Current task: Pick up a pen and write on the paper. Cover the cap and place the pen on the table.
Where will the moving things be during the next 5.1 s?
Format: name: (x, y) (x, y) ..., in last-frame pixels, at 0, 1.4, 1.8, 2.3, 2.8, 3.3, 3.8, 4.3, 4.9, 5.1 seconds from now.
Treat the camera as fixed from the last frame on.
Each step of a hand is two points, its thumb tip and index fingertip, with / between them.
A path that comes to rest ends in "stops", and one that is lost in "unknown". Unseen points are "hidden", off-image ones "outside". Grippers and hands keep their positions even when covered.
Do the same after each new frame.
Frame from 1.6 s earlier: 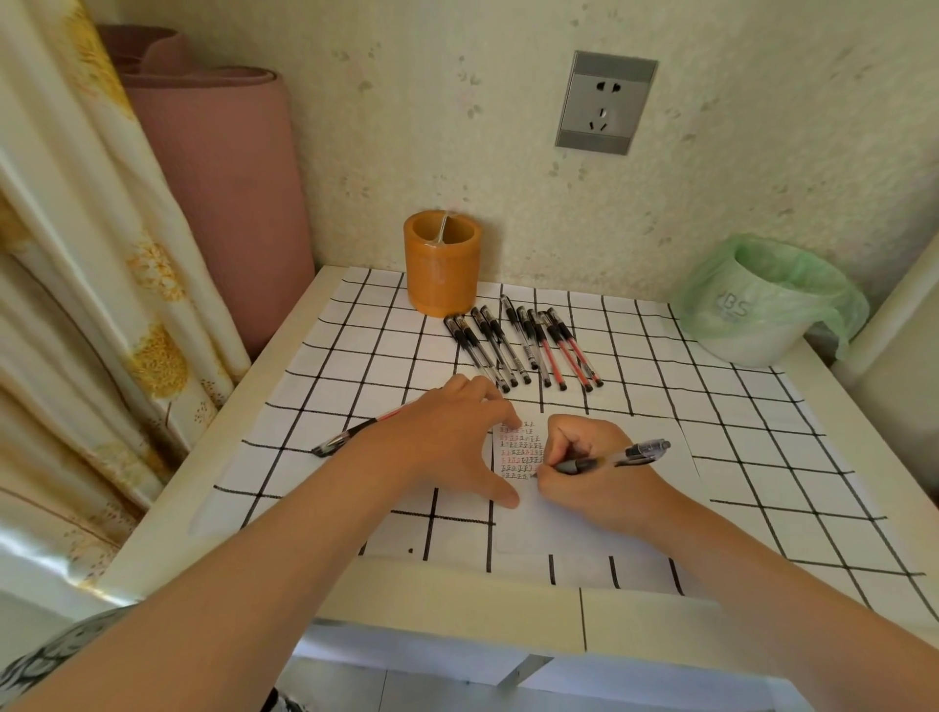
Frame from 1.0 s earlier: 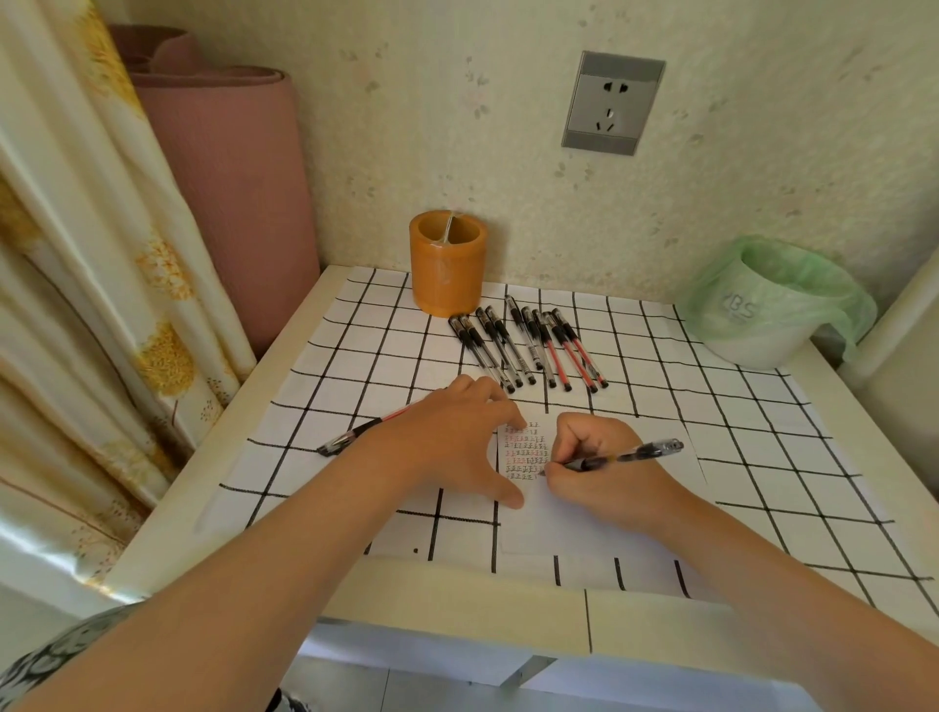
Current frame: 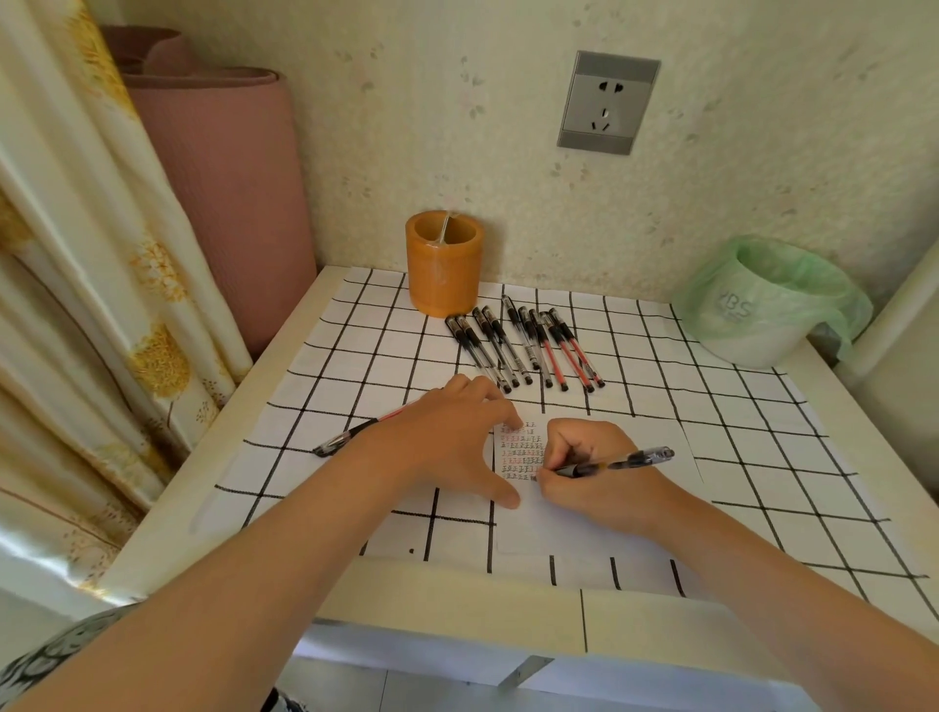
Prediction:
grey-black retractable pen: (607, 464) (526, 375) (471, 376) (423, 377) (432, 382) (466, 354) stops
red gel pen: (367, 426) (419, 400) (410, 405) (364, 393) (372, 397) (428, 381) (514, 387) (552, 404) (576, 399) (589, 403)
clear pen cap with black clip: (329, 446) hidden hidden hidden hidden hidden (464, 390) (515, 404) (529, 398) (525, 402)
left hand: (519, 498)/(526, 417) (417, 414)/(421, 381) (385, 413)/(402, 396) (345, 399)/(360, 389) (354, 401)/(373, 391) (413, 388)/(436, 382) (468, 391)/(466, 403) (514, 398)/(514, 392) (534, 403)/(533, 399) (530, 407)/(532, 401)
right hand: (543, 479)/(555, 475) (483, 377)/(536, 408) (458, 334)/(480, 360) (470, 406)/(433, 413) (456, 417)/(435, 403) (450, 384)/(433, 346) (545, 397)/(526, 378) (539, 407)/(528, 398) (538, 402)/(534, 404) (542, 404)/(537, 411)

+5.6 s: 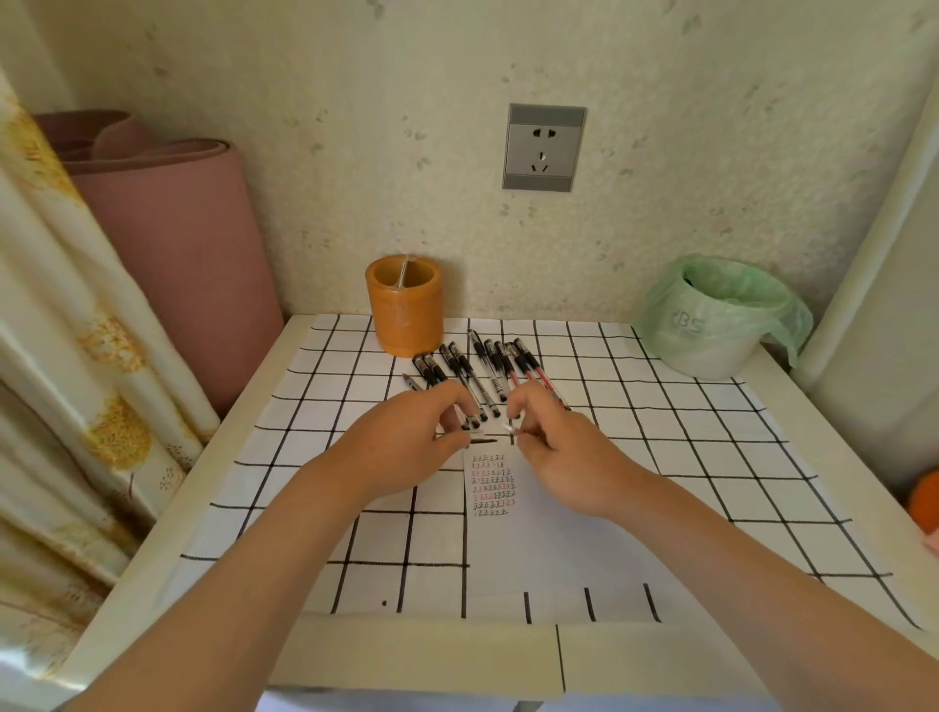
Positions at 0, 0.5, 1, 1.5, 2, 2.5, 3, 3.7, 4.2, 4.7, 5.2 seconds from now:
red gel pen: (528, 433) (546, 448) (566, 466) (577, 485) (577, 491) (581, 490) (578, 491) (579, 488) (545, 443) (529, 432) (524, 448)
clear pen cap with black clip: (481, 439) (472, 482) (474, 480) (472, 480) (472, 480) (472, 480) (472, 480) (472, 480) (467, 446) (478, 433) (485, 448)
left hand: (471, 434)/(479, 417) (452, 479)/(462, 474) (486, 494)/(459, 472) (483, 495)/(459, 472) (483, 494)/(459, 472) (483, 495)/(458, 471) (483, 493)/(458, 471) (482, 495)/(457, 472) (458, 442)/(462, 443) (463, 424)/(472, 424) (493, 445)/(494, 448)
right hand: (522, 434)/(506, 424) (527, 471)/(499, 437) (517, 493)/(513, 491) (522, 506)/(535, 501) (520, 510)/(533, 507) (522, 513)/(534, 510) (520, 511)/(533, 509) (521, 513)/(535, 507) (543, 429)/(510, 401) (517, 438)/(503, 425) (509, 450)/(488, 442)

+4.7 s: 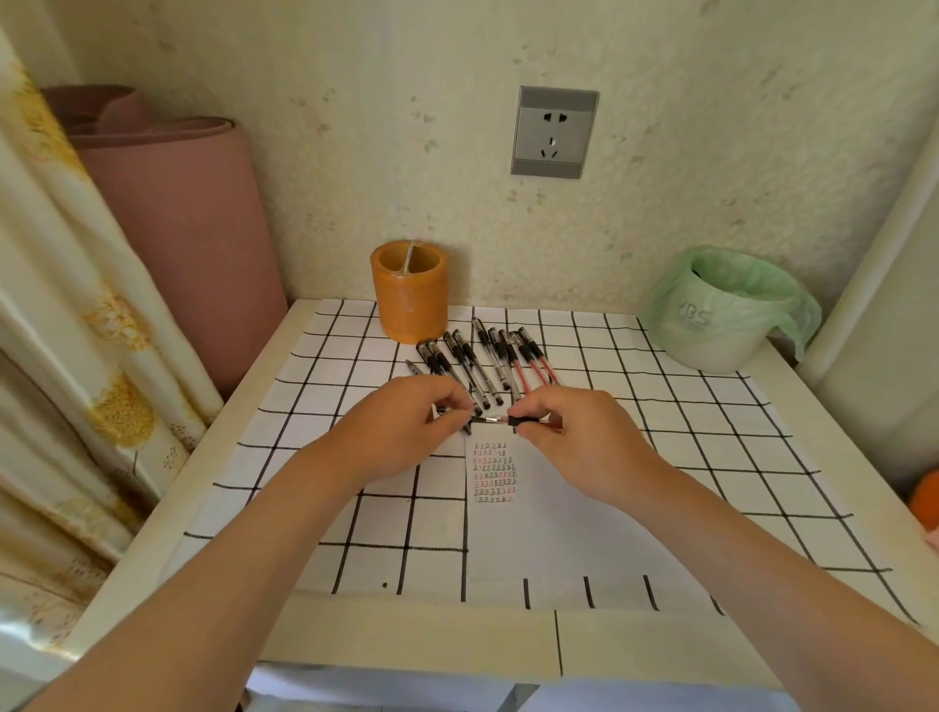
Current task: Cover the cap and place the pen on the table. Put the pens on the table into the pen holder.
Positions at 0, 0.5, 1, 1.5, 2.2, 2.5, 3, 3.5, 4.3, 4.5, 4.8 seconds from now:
red gel pen: (533, 420) (527, 436) (540, 460) (504, 391) hidden hidden hidden hidden hidden hidden hidden
clear pen cap with black clip: (481, 420) (487, 435) (475, 395) (463, 358) hidden hidden hidden hidden hidden hidden hidden
bunch of red pens: (528, 360) (528, 360) (528, 360) (528, 360) (528, 360) (537, 356) (537, 353) (540, 354) (452, 292) (432, 266) (449, 178)
left hand: (467, 411)/(475, 411) (496, 432)/(497, 435) (512, 462)/(495, 484) (469, 365)/(466, 340) (510, 377)/(517, 349) (505, 384)/(516, 356) (509, 393)/(512, 357) (511, 385)/(508, 341) (472, 232)/(463, 236) (460, 210)/(464, 196) (386, 240)/(383, 207)
right hand: (520, 425)/(506, 413) (512, 437)/(491, 429) (484, 473)/(538, 477) (525, 408)/(511, 403) (544, 362)/(570, 386) (515, 369)/(548, 368) (542, 372)/(557, 361) (559, 375)/(557, 357) (438, 291)/(434, 285) (425, 268)/(416, 263) (447, 183)/(442, 169)

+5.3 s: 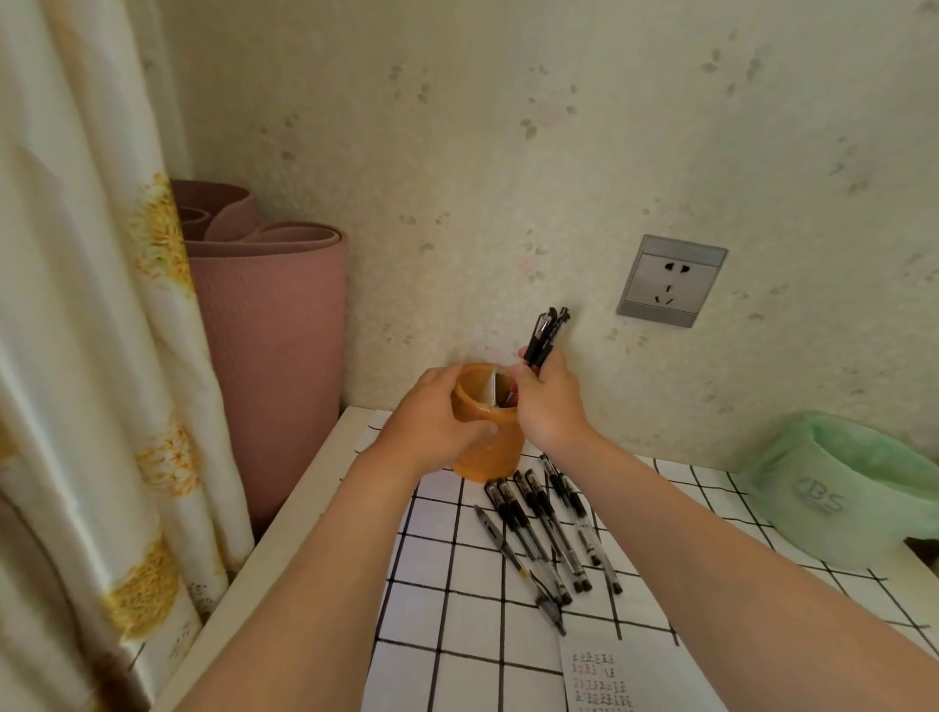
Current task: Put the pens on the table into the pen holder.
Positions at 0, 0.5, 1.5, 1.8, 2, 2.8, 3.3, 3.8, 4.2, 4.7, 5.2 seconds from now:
bunch of red pens: (536, 360) (516, 382) stops
bunch of black pens: (571, 529) (571, 529) (571, 529) (551, 508) (551, 510) (573, 505) (593, 500) (609, 504) (600, 506) (571, 467) (526, 319)
left hand: (497, 427)/(484, 364) (487, 402)/(493, 339) (452, 424)/(465, 406) (485, 526)/(481, 485) (514, 539)/(522, 501) (523, 470)/(528, 451) (582, 460)/(595, 418) (606, 461)/(612, 428) (565, 453)/(586, 444) (561, 423)/(586, 411) (469, 338)/(468, 298)
right hand: (522, 359)/(520, 352) (508, 375)/(516, 373) (535, 485)/(546, 448) (499, 585)/(553, 488) (512, 544)/(551, 500) (583, 522)/(567, 504) (546, 499)/(536, 482) (546, 489)/(534, 484) (545, 495)/(541, 494) (542, 454)/(532, 441) (517, 307)/(511, 298)

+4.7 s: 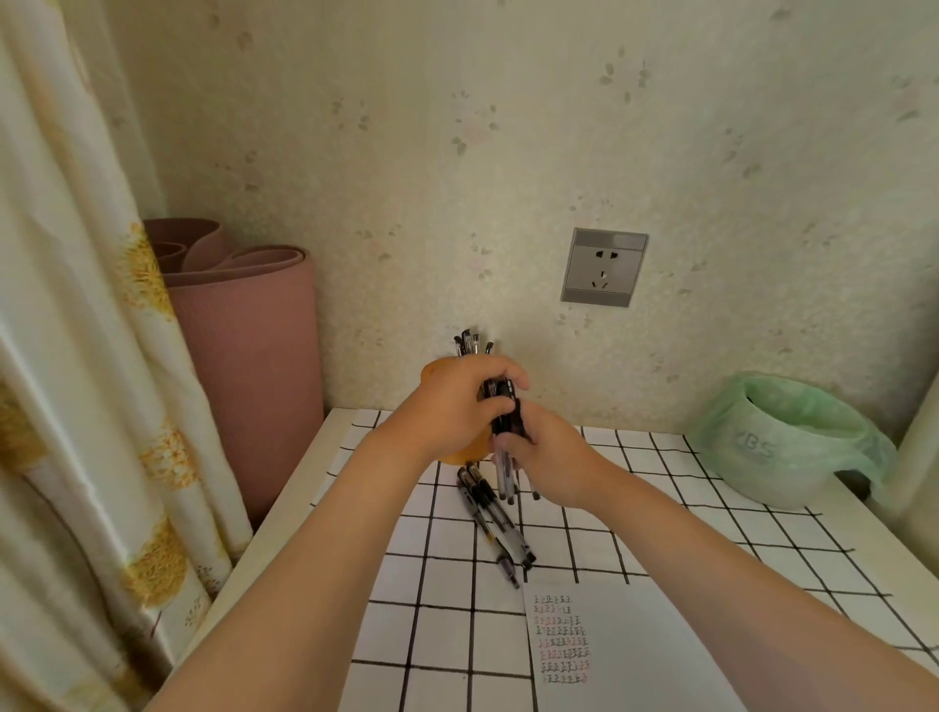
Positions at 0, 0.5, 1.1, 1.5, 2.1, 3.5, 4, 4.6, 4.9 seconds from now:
bunch of black pens: (506, 433) (467, 313) (440, 340) (433, 365) (426, 358) stops
bunch of black pens: (496, 524) (496, 524) (496, 524) (496, 524) (496, 524) (475, 458) (470, 448) (459, 334) (443, 348)
left hand: (510, 401)/(529, 388) (426, 335)/(423, 299) (426, 356)/(433, 322) (418, 348)/(416, 308) (416, 416)/(419, 417) (461, 426)/(467, 419) (474, 404)/(482, 379) (421, 362)/(420, 326) (421, 359)/(432, 325)
right hand: (499, 430)/(488, 419) (467, 303)/(462, 296) (438, 354)/(439, 335) (427, 349)/(437, 331) (466, 426)/(461, 431) (475, 471)/(462, 469) (470, 446)/(451, 443) (452, 327)/(452, 334) (433, 356)/(441, 366)

